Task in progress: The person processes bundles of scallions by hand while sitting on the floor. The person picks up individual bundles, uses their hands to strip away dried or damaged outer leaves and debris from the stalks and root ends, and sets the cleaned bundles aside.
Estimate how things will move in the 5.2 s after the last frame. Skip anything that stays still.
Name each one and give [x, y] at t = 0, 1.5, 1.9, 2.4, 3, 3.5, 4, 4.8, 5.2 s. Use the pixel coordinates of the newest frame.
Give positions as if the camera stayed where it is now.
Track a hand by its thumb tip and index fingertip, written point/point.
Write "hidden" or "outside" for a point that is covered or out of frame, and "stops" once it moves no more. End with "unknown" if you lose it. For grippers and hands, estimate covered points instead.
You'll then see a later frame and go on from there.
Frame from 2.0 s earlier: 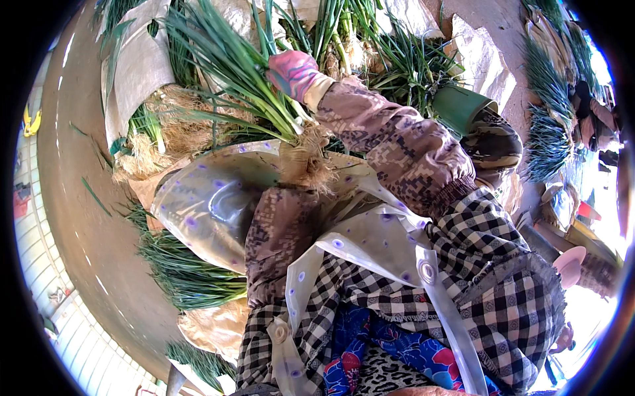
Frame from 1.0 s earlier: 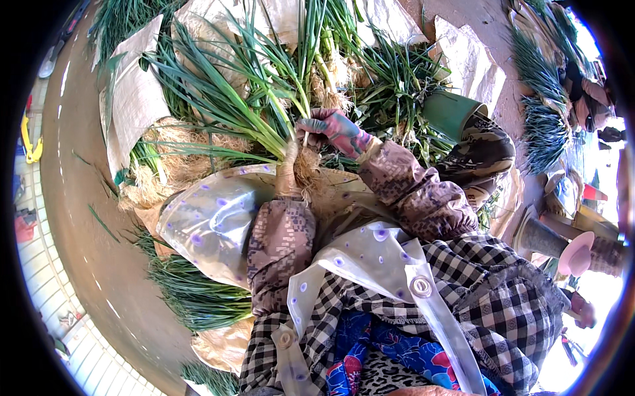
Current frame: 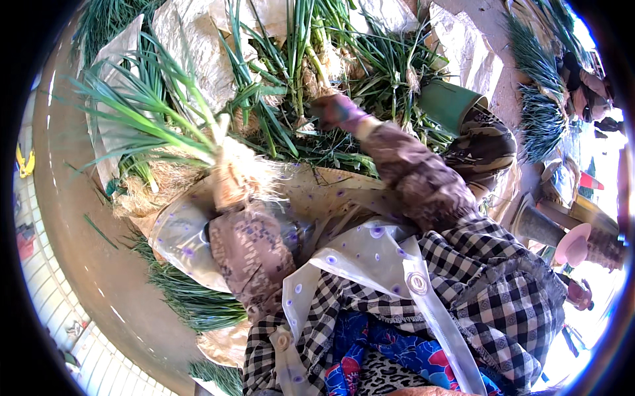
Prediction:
bunch of scallions with roots: [184, 134] [222, 136] [236, 136] [235, 136] [236, 138] [243, 134] [242, 140] [247, 121] [250, 122]
left hand: [223, 140]/[230, 122] [263, 143]/[268, 142] [265, 170]/[277, 166] [281, 157]/[286, 153] [268, 162]/[281, 160] [290, 163]/[296, 164] [275, 157]/[286, 157] [288, 158]/[295, 159] [293, 156]/[305, 145]
right hand: [316, 100]/[309, 99] [356, 103]/[353, 109] [279, 71]/[261, 76] [306, 127]/[305, 124] [295, 114]/[289, 110] [278, 95]/[277, 85] [310, 138]/[311, 140] [290, 130]/[295, 128] [294, 131]/[290, 125]

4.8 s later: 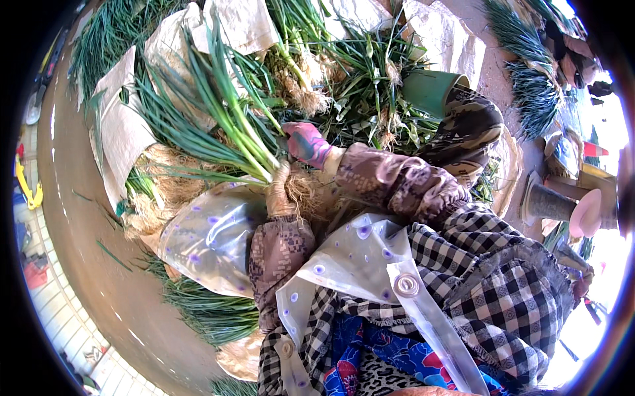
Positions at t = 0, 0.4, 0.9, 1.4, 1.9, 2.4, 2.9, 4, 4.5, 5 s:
bunch of scallions with roots: [240, 134] [243, 133] [184, 166] [224, 148] [230, 149] [231, 154] [231, 158] [223, 157] [245, 148] [239, 150]
left hand: [282, 164]/[289, 164] [285, 160]/[297, 150] [234, 176]/[237, 166] [270, 164]/[270, 159] [267, 179]/[277, 165] [270, 178]/[279, 167] [270, 178]/[279, 168] [264, 170]/[267, 165] [289, 174]/[280, 164] [281, 177]/[276, 168]
right hand: [282, 138]/[287, 135] [286, 138]/[282, 133] [294, 52]/[295, 56] [282, 174]/[276, 172] [257, 79]/[251, 84] [306, 167]/[303, 170] [279, 149]/[268, 132] [323, 174]/[316, 176] [289, 157]/[288, 154] [296, 134]/[288, 125]

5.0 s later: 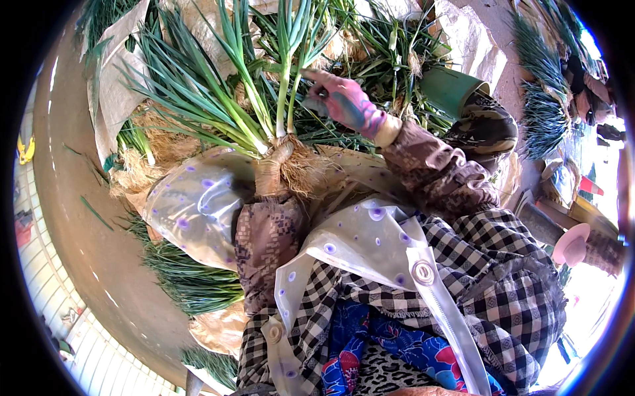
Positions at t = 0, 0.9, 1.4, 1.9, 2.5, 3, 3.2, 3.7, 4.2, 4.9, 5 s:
bunch of scallions with roots: [246, 111] [262, 109] [267, 91] [318, 24] [282, 27] [207, 30] [189, 66] [189, 101] [221, 74] [205, 99] [206, 97]
left hand: [287, 146]/[282, 135] [295, 137]/[298, 130] [322, 141]/[314, 139] [347, 151]/[335, 120] [338, 8]/[348, 6] outside [192, 34]/[194, 24] [236, 54]/[224, 48] [236, 47]/[245, 36] [223, 77]/[248, 60] [224, 81]/[252, 62]
right hand: [312, 102]/[305, 92] [287, 108]/[288, 105] [300, 109]/[291, 102] [358, 41]/[343, 53] [378, 39]/[375, 11] [379, 12]/outside [347, 4]/[327, 0] [304, 19]/[289, 19] [300, 72]/[281, 69] [329, 83]/[322, 43] [302, 85]/[289, 41]

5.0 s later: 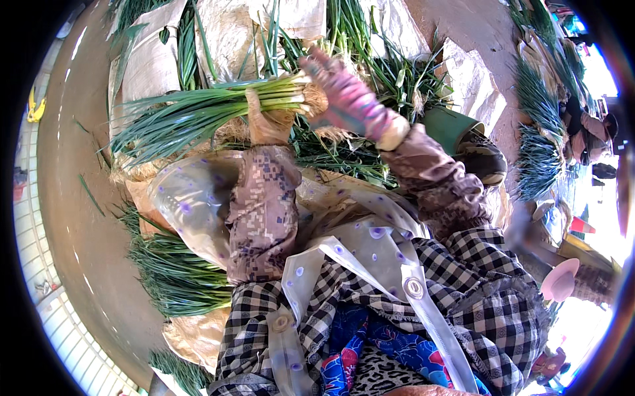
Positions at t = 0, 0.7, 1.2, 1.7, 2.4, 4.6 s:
bunch of scallions with roots: [228, 101] [248, 113] [259, 112] [259, 115] [261, 116] [305, 121]
left hand: [247, 90]/[274, 78] [280, 105]/[280, 104] [289, 116]/[288, 118] [279, 116]/[289, 116] [280, 117]/[286, 116] [320, 153]/[323, 154]
right hand: [315, 106]/[311, 64] [352, 136]/[339, 133] [315, 142]/[304, 137] [369, 139]/[361, 127] [373, 169]/[372, 165] [445, 78]/[448, 77]

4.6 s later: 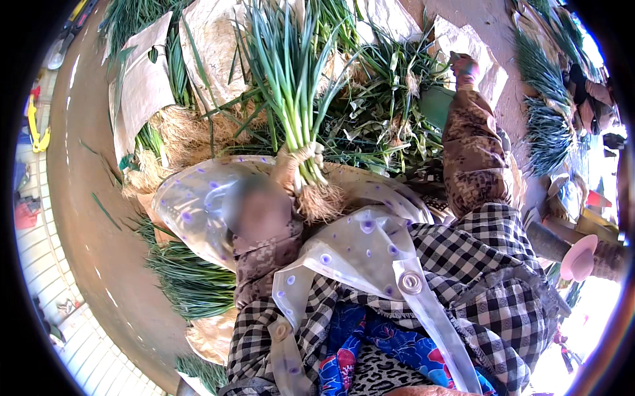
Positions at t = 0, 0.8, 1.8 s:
bunch of scallions with roots: [295, 117] [201, 297] hidden
left hand: [313, 148]/[318, 147] [217, 272]/[212, 272] [173, 147]/[167, 125]
right hand: [440, 57]/[443, 55] [382, 83]/[379, 78] [389, 100]/[387, 101]

